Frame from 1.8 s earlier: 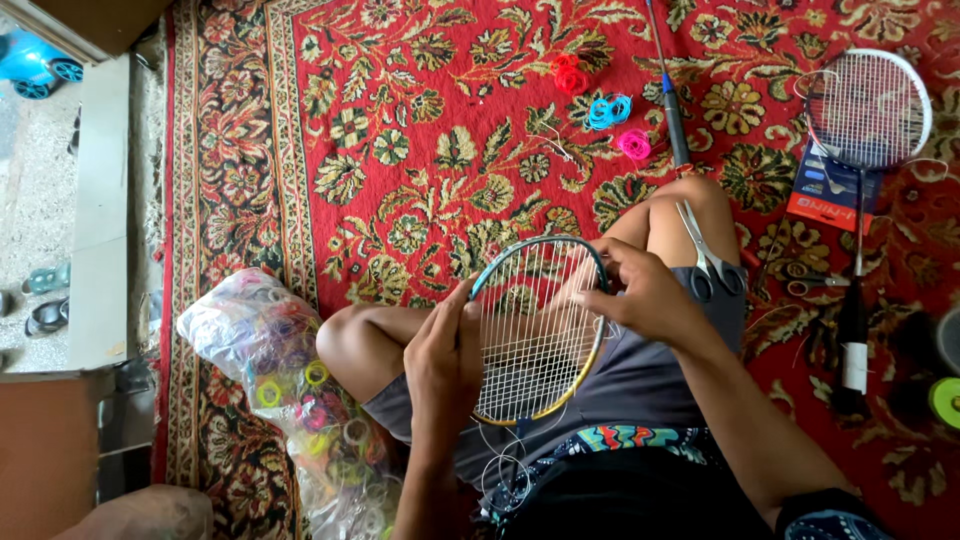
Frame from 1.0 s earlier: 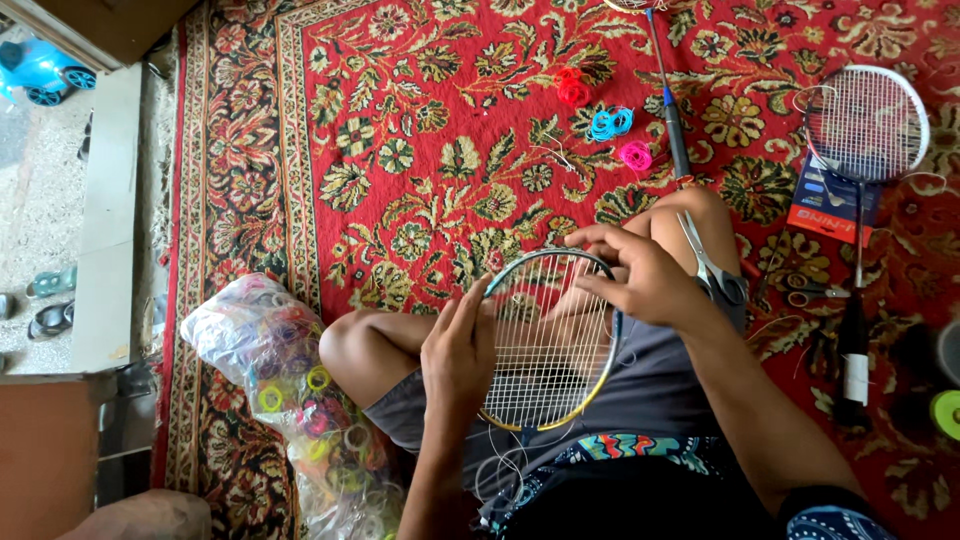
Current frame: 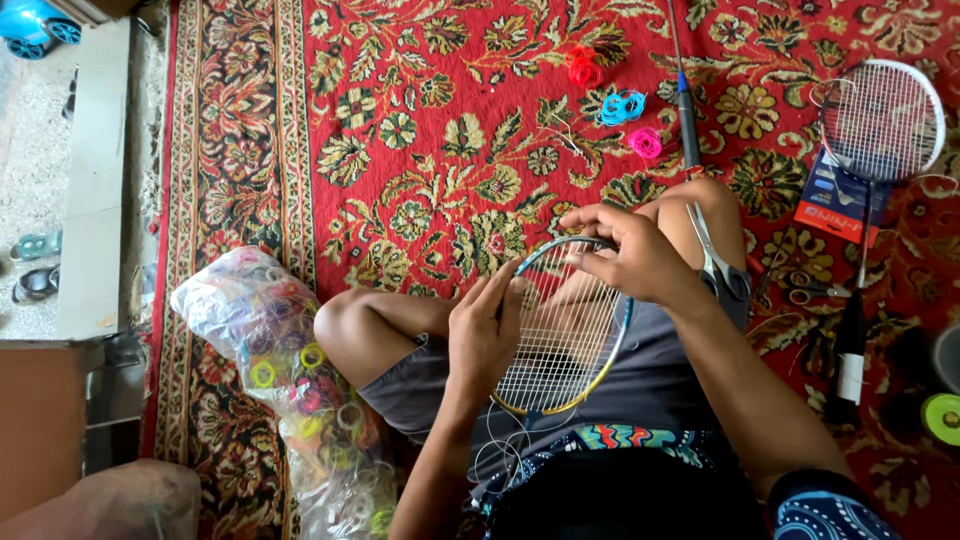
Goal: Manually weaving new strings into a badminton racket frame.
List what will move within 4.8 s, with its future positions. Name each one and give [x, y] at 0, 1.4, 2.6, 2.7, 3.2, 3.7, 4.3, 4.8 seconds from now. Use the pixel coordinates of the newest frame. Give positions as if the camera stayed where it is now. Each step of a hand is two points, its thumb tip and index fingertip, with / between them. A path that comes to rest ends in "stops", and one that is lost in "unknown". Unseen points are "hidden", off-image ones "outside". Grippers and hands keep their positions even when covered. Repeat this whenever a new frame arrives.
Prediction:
blue and yellow badminton racket: [558, 330] [577, 339] [587, 354] [585, 353] [582, 311] stops
left hand: [520, 281]/[525, 257] [547, 283]/[551, 268] [543, 302]/[555, 292] [534, 291]/[542, 287] [539, 323]/[524, 292] [538, 327]/[530, 294] stops
right hand: [568, 260]/[562, 217] [553, 273]/[533, 245] [561, 295]/[528, 261] [541, 305]/[526, 276] [536, 332]/[527, 326] [539, 298]/[539, 298] [543, 300]/[542, 305] [546, 302]/[542, 306]

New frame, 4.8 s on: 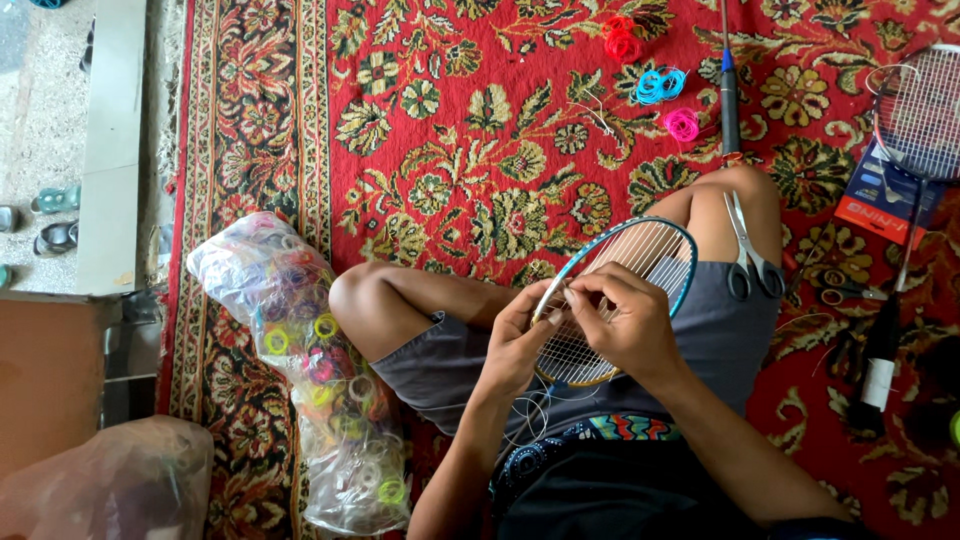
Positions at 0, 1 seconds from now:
left hand: [561, 316]/[558, 281] [521, 291]/[553, 272]
right hand: [572, 288]/[569, 292] [565, 313]/[562, 312]

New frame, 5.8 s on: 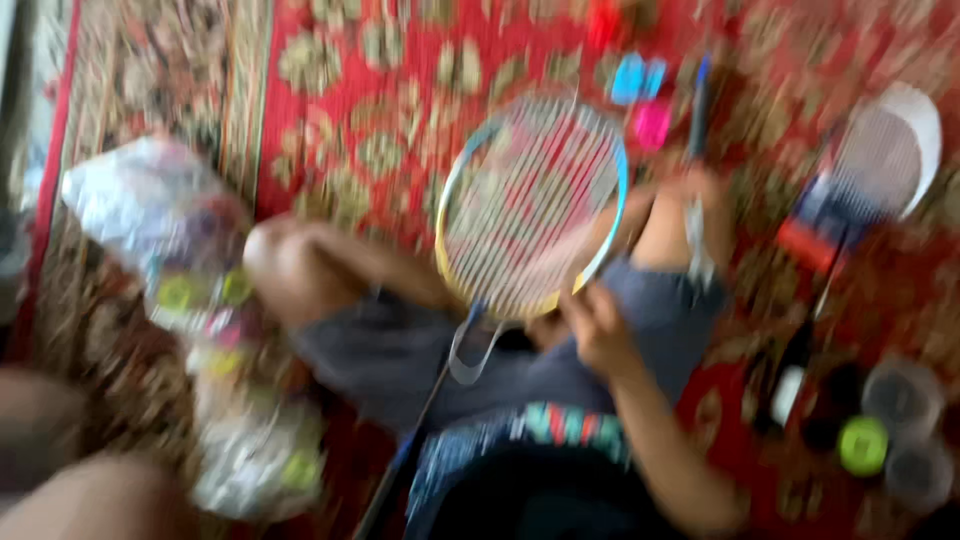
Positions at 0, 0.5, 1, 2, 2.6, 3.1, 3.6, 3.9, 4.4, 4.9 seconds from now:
blue and yellow badminton racket: [528, 218] [530, 214] [531, 211] [514, 240] [494, 250] [574, 181] [552, 130] [507, 135] [501, 118] [552, 118]
black-handled scissors: [699, 252] [699, 252] [699, 252] [699, 252] [699, 252] [698, 256] [721, 276] [736, 269] [706, 265] [602, 113]
right hand: [571, 301]/[564, 291] [554, 279]/[547, 295] [568, 288]/[562, 294] [642, 262]/[628, 285] [619, 271]/[607, 285] [730, 252]/[771, 244] [782, 255]/[784, 250] [788, 255]/[786, 250] [727, 255]/[734, 243] [732, 311]/[726, 280]

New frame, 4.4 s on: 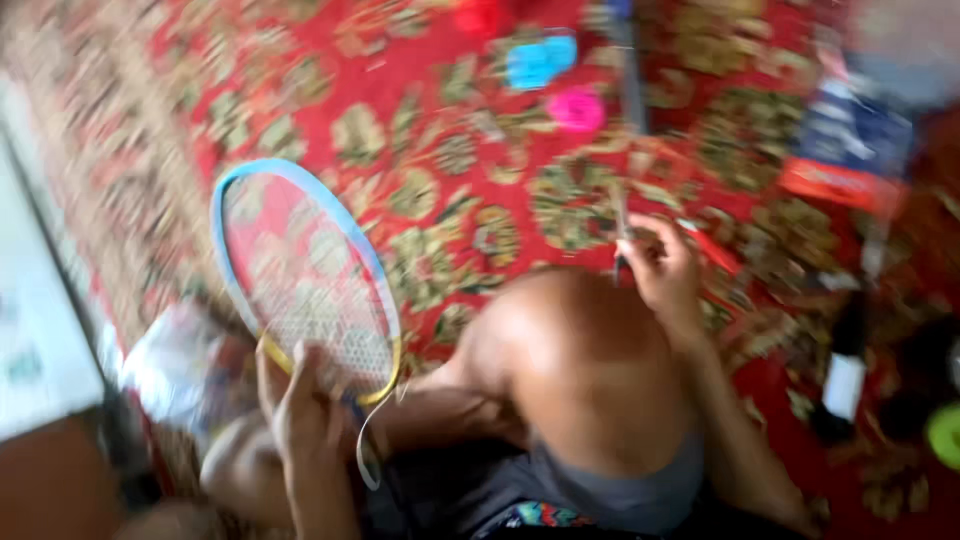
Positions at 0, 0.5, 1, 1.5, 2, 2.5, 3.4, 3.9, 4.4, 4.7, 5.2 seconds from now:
blue and yellow badminton racket: [309, 288] [342, 273] [446, 305] [272, 307] [269, 351] [244, 472] stops
black-handled scissors: [621, 237] [436, 176] stops
clear plastic bag of colorful string coils: [187, 382] [187, 382] [187, 382] [201, 286] [142, 316] [19, 447] [100, 433] [125, 432] [139, 427] [152, 418] [165, 413]
coil of white string: hidden hidden hidden hidden hidden hidden hidden hidden [203, 330] [181, 325] [194, 340]
left hand: [307, 345]/[287, 328] [279, 347]/[260, 322] [241, 404]/[256, 363] [244, 354]/[204, 341] [176, 287]/[147, 269] [79, 409]/[75, 386] [169, 382]/[159, 347] [196, 373]/[193, 364] [191, 378]/[148, 348] [197, 376]/[156, 343] [243, 371]/[243, 361]
right hand: [618, 243]/[622, 219] [613, 373]/[616, 299] [500, 349]/[505, 351] [347, 324]/[359, 312] [320, 355]/[328, 364] [251, 281]/[259, 283] [225, 340]/[210, 340] [210, 331]/[202, 327] [202, 332]/[207, 324] [179, 323]/[189, 324] [195, 334]/[206, 335]

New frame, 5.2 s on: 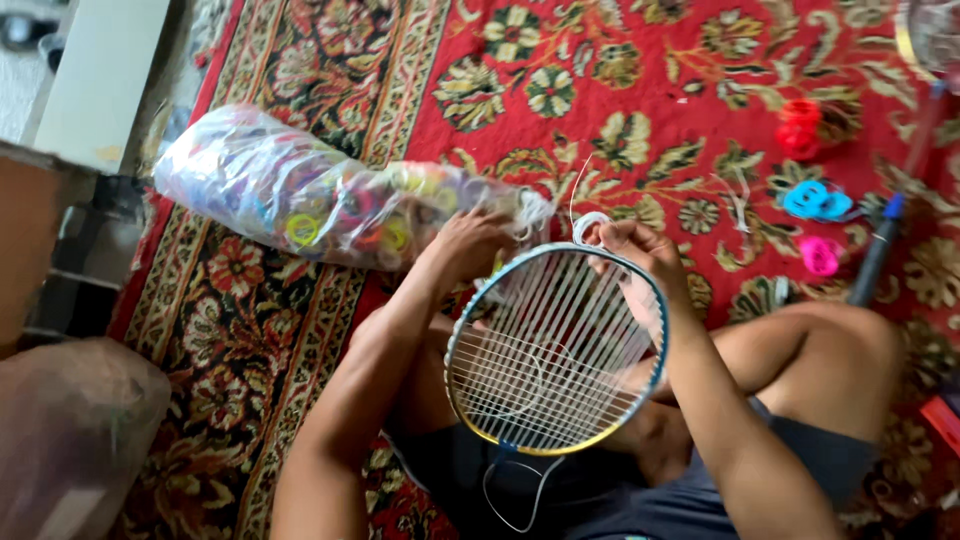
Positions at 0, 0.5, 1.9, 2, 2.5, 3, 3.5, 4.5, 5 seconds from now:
coil of white string: [591, 229] [761, 392] outside outside outside outside outside outside outside
left hand: [496, 254]/[508, 248] [469, 344]/[462, 349] outside outside outside outside outside outside outside
right hand: [607, 229]/[604, 236] [788, 381]/[773, 408] outside outside outside outside outside outside outside

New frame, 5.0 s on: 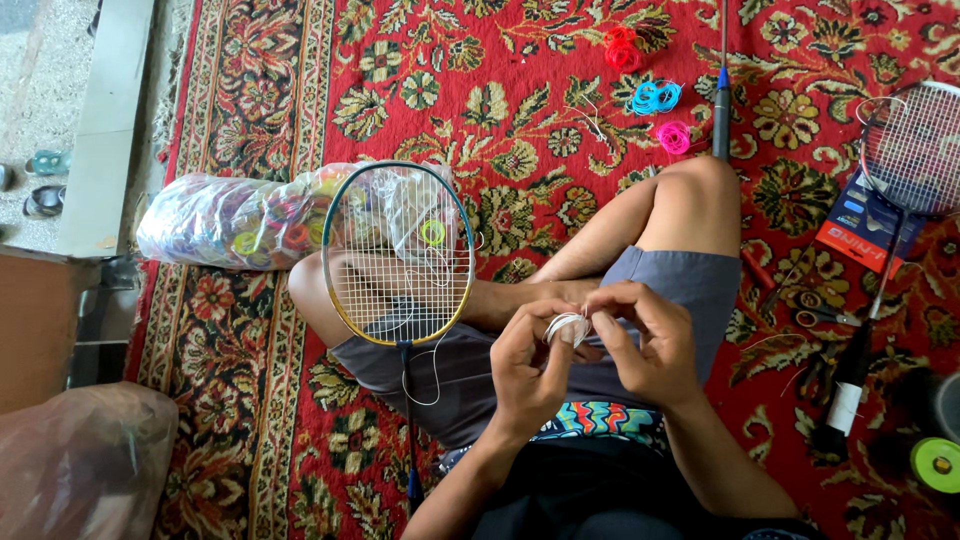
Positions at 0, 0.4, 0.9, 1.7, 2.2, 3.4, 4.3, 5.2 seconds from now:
coil of white string: [567, 330] [561, 326] [563, 328] [546, 318] [552, 318] [548, 328] [535, 322] [558, 334]
left hand: [568, 322]/[562, 350] [562, 318]/[570, 315] [559, 319]/[559, 338] [532, 315]/[550, 332] [530, 309]/[542, 325] [531, 313]/[542, 327] [513, 313]/[526, 332] [539, 318]/[547, 334]
right hand: [593, 311]/[591, 301] [581, 310]/[578, 307] [590, 313]/[582, 317] [578, 318]/[586, 339] [568, 339]/[569, 325] [587, 322]/[574, 324] [570, 326]/[584, 323] [581, 325]/[580, 339]

